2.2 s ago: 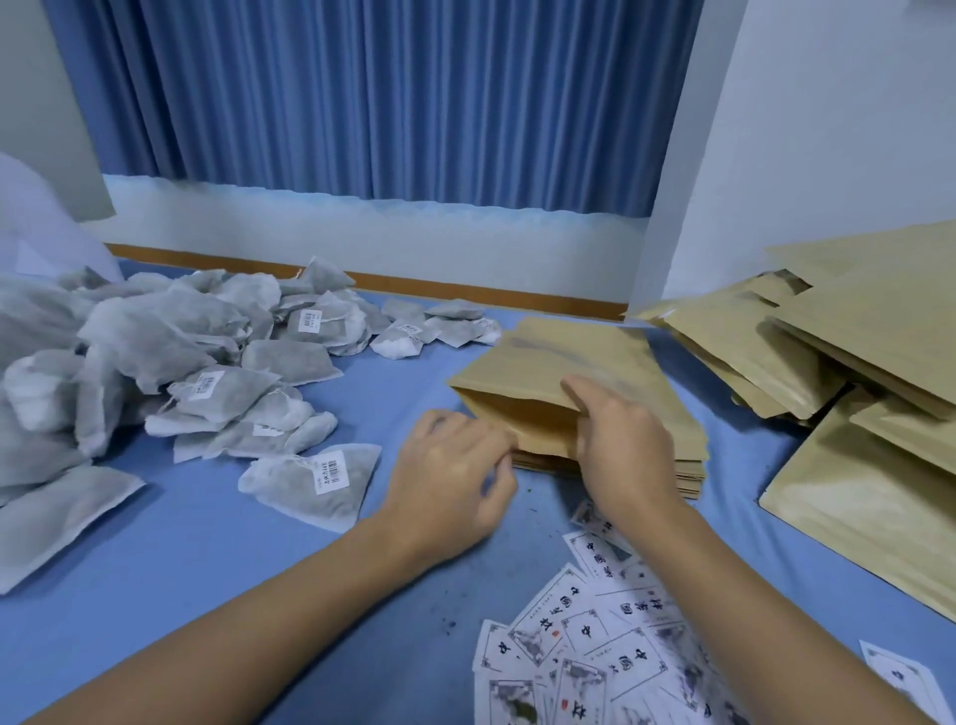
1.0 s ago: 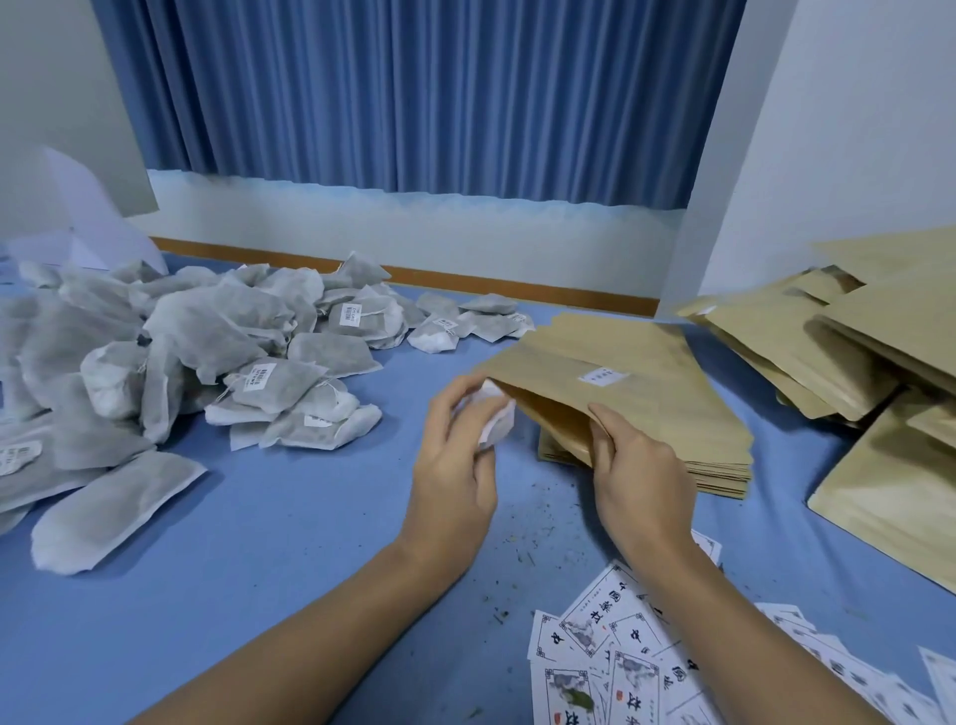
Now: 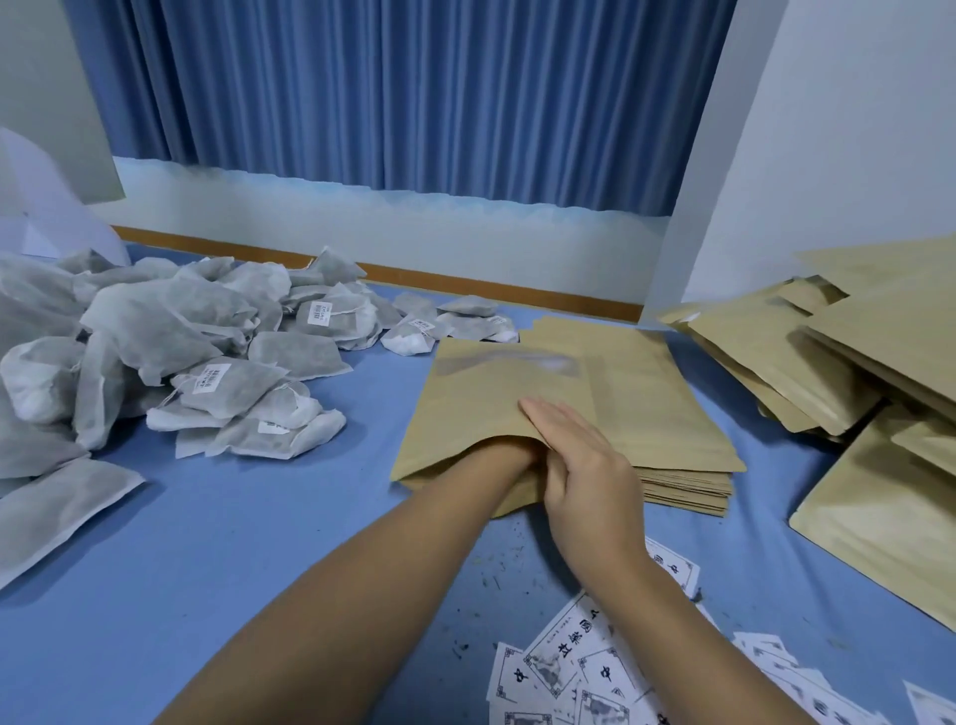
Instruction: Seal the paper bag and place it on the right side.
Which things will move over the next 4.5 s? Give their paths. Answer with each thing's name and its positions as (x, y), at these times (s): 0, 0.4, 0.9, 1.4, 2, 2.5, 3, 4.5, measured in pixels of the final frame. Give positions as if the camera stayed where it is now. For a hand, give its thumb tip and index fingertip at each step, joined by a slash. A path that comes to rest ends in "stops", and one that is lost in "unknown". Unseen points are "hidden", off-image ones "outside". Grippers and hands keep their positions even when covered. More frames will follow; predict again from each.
brown paper bag: (493, 411) (547, 373) (525, 378) (529, 378) (518, 366) (499, 357) (505, 384) (523, 378)
white sachet: hidden hidden hidden (458, 434) (508, 422) hidden hidden hidden
white sachet: hidden hidden hidden hidden hidden (403, 453) (435, 536) hidden
white sachet: (284, 425) (284, 425) (327, 441) (457, 509) (474, 538) stops
white sachet: hidden hidden hidden (425, 573) (431, 621) stops
left hand: (494, 481)/(510, 467) (381, 350)/(381, 334) (327, 388)/(296, 387) (491, 444)/(454, 379) (473, 443)/(486, 408) (525, 405)/(531, 379) (499, 413)/(515, 442) (512, 414)/(510, 408)
right hand: (563, 453)/(528, 399) (593, 393)/(566, 364) (560, 416)/(540, 386) (562, 422)/(550, 390) (563, 415)/(544, 383) (557, 412)/(540, 374) (565, 421)/(544, 384) (537, 429)/(513, 392)

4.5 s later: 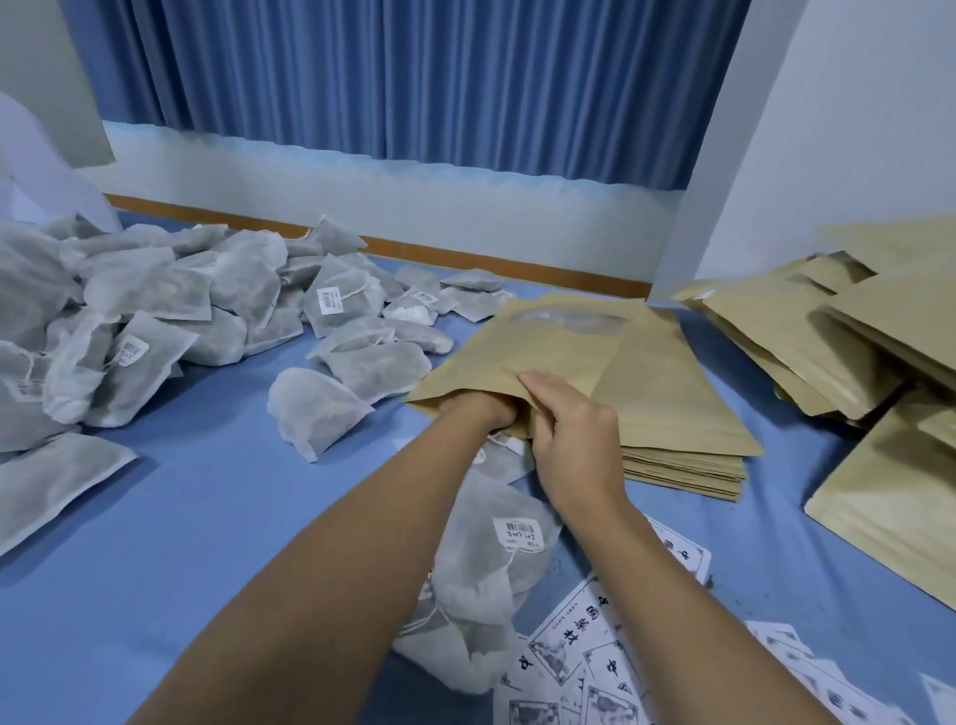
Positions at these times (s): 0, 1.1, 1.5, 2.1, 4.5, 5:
brown paper bag: (530, 356) (512, 351) (523, 355) (520, 353) (502, 336) (552, 336)
white sachet: (505, 456) (478, 404) (476, 412) (525, 397) hidden hidden
left hand: (517, 393)/(515, 386) (471, 408)/(476, 380) (466, 428)/(465, 393) (470, 430)/(516, 404) unknown
right hand: (544, 409)/(520, 370) (567, 401)/(548, 369) (566, 407)/(547, 371) (558, 392)/(548, 363) (535, 391)/(519, 357) (619, 339)/(600, 354)

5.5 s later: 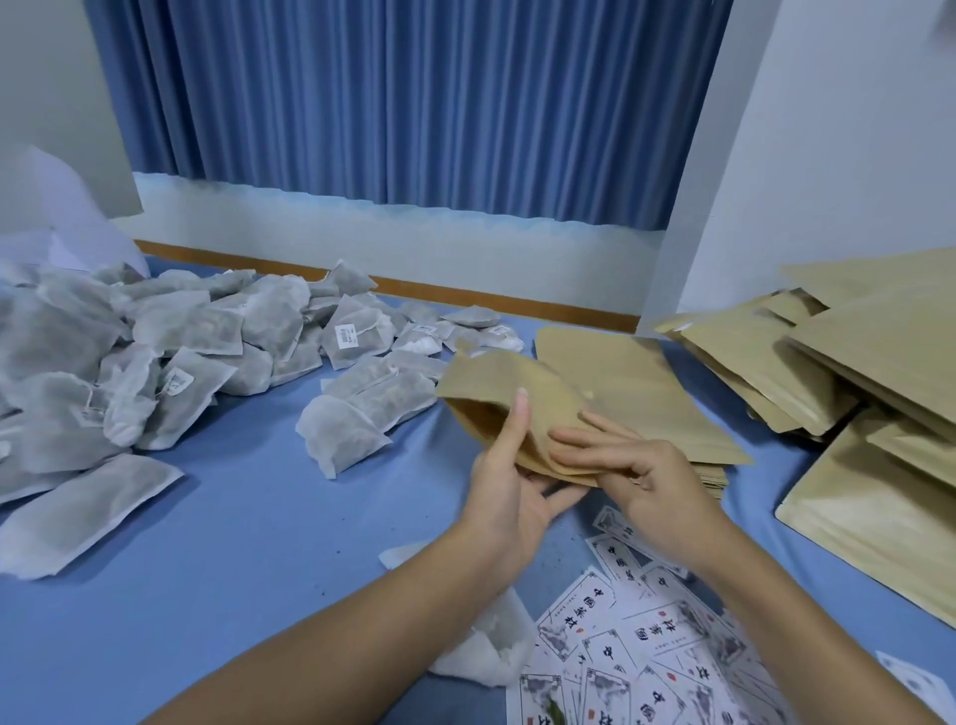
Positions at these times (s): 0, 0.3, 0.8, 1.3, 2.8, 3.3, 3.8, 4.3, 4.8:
brown paper bag: (515, 407) (538, 421) (562, 431) (531, 438) (563, 443) (566, 445) (600, 447) (603, 444) (619, 447)
left hand: (528, 391)/(559, 405) (528, 442)/(550, 444) (482, 437)/(546, 461) (577, 466)/(580, 485) (600, 477)/(595, 500) (604, 480)/(593, 514) (595, 483)/(595, 489) (584, 471)/(588, 482) (581, 459)/(600, 548)
right hand: (602, 480)/(551, 456) (621, 444)/(630, 405) (652, 477)/(650, 483) (630, 479)/(614, 485) (645, 475)/(644, 487) (622, 481)/(611, 488) (615, 484)/(611, 492) (623, 478)/(613, 493) (605, 482)/(609, 535)

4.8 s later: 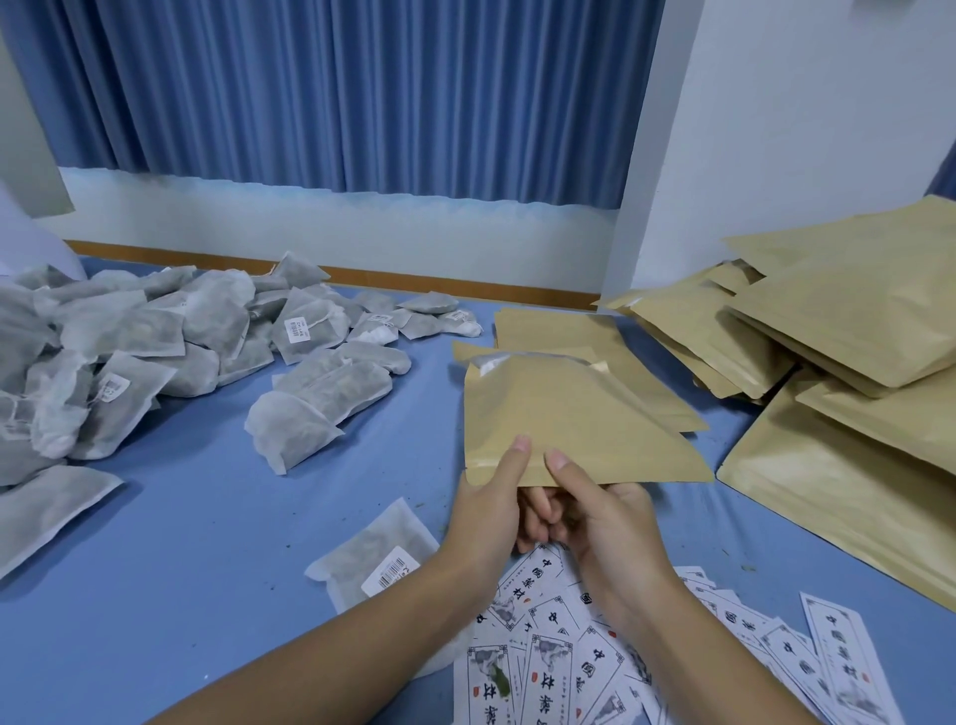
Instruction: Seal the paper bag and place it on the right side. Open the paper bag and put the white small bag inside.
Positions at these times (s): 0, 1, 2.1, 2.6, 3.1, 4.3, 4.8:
brown paper bag: (568, 422) (572, 423) (850, 216) stops
brown paper bag: (605, 351) (605, 351) (605, 351) (744, 339) (697, 347) (611, 365) (626, 380)
left hand: (524, 436)/(543, 519) (510, 453)/(521, 429) (793, 306)/(782, 280) (624, 461)/(588, 424) (581, 443)/(566, 425) (559, 429)/(534, 460) (560, 430)/(548, 457)
right hand: (546, 456)/(551, 507) (598, 461)/(594, 436) (824, 315)/(845, 321) (638, 429)/(616, 426) (594, 437)/(595, 434) (554, 459)/(536, 449) (567, 451)/(549, 444)

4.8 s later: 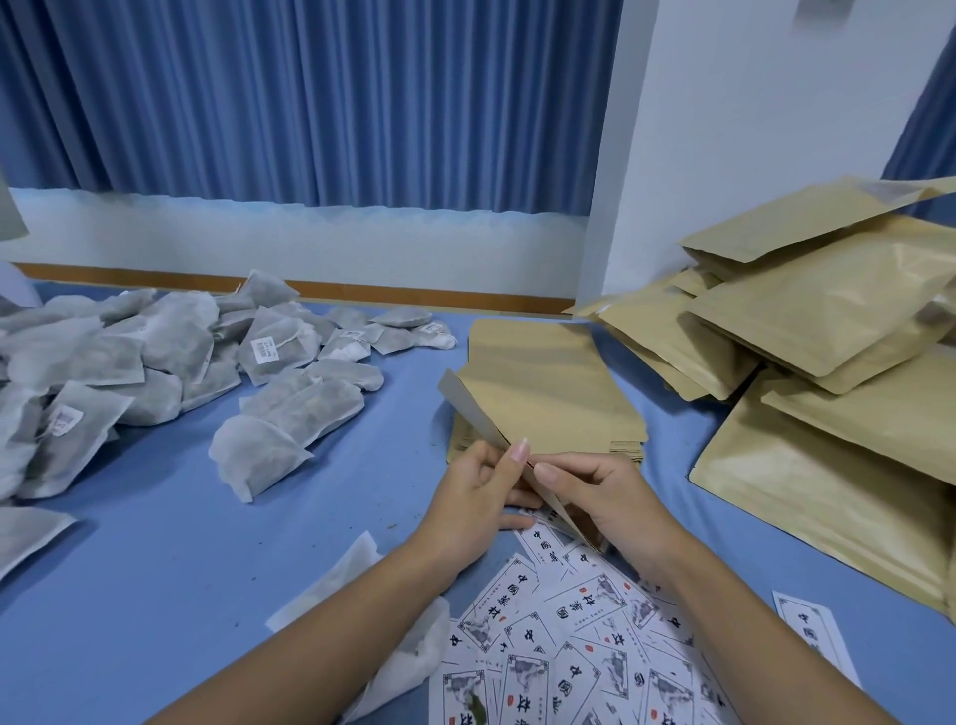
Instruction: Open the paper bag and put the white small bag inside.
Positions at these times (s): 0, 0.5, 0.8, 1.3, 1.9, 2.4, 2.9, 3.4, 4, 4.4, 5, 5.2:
brown paper bag: (530, 419) (532, 420) (528, 419) (522, 395) (501, 384) (510, 401) (524, 390) (505, 348) (508, 392) (505, 403) stops
left hand: (529, 442)/(521, 470) (517, 458)/(519, 474) (500, 476)/(517, 481) (495, 471)/(497, 497) (502, 459)/(519, 504) (517, 495)/(529, 524) (507, 493)/(532, 497) (537, 416)/(543, 396) (556, 452)/(548, 460) (577, 542)/(581, 531) (574, 569)/(566, 526) (566, 558)/(537, 522)
right hand: (538, 464)/(520, 456) (542, 455)/(523, 475) (519, 488)/(505, 493) (518, 481)/(505, 462) (537, 462)/(525, 459) (577, 445)/(572, 447) (557, 478)/(532, 460) (588, 415)/(559, 386) (583, 403)/(563, 379) (570, 418)/(556, 391) stops

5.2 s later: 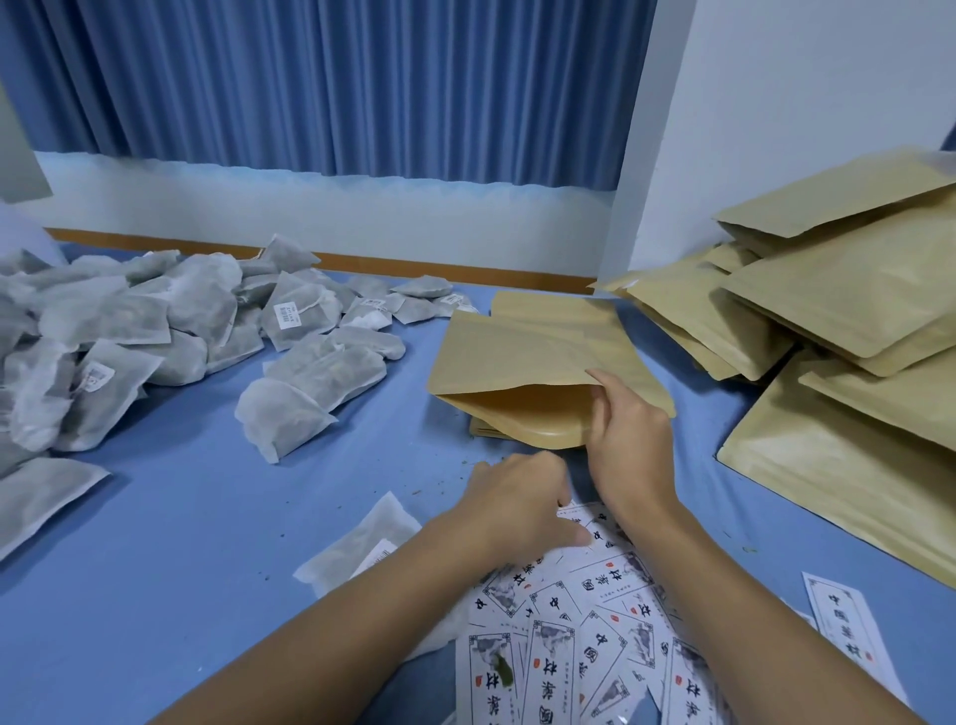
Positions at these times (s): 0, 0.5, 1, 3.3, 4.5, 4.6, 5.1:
brown paper bag: (538, 374) (535, 376) (529, 371) (480, 347) (467, 352) (470, 349) (481, 346)
white sachet: (281, 419) (281, 419) (281, 419) (281, 419) (452, 394) (453, 400) hidden
printed label card: (580, 517) (556, 476) (529, 409) hidden hidden hidden hidden
left hand: (591, 530)/(562, 494) (564, 488)/(537, 482) (529, 426)/(532, 418) (535, 397)/(539, 374) (479, 430)/(510, 413) (476, 444)/(514, 418) (480, 395)/(501, 398)
right hand: (602, 393)/(589, 367) (601, 395)/(586, 369) (595, 395)/(582, 368) (558, 411)/(523, 336) (532, 399)/(512, 386) (536, 394)/(512, 378) (528, 380)/(518, 381)

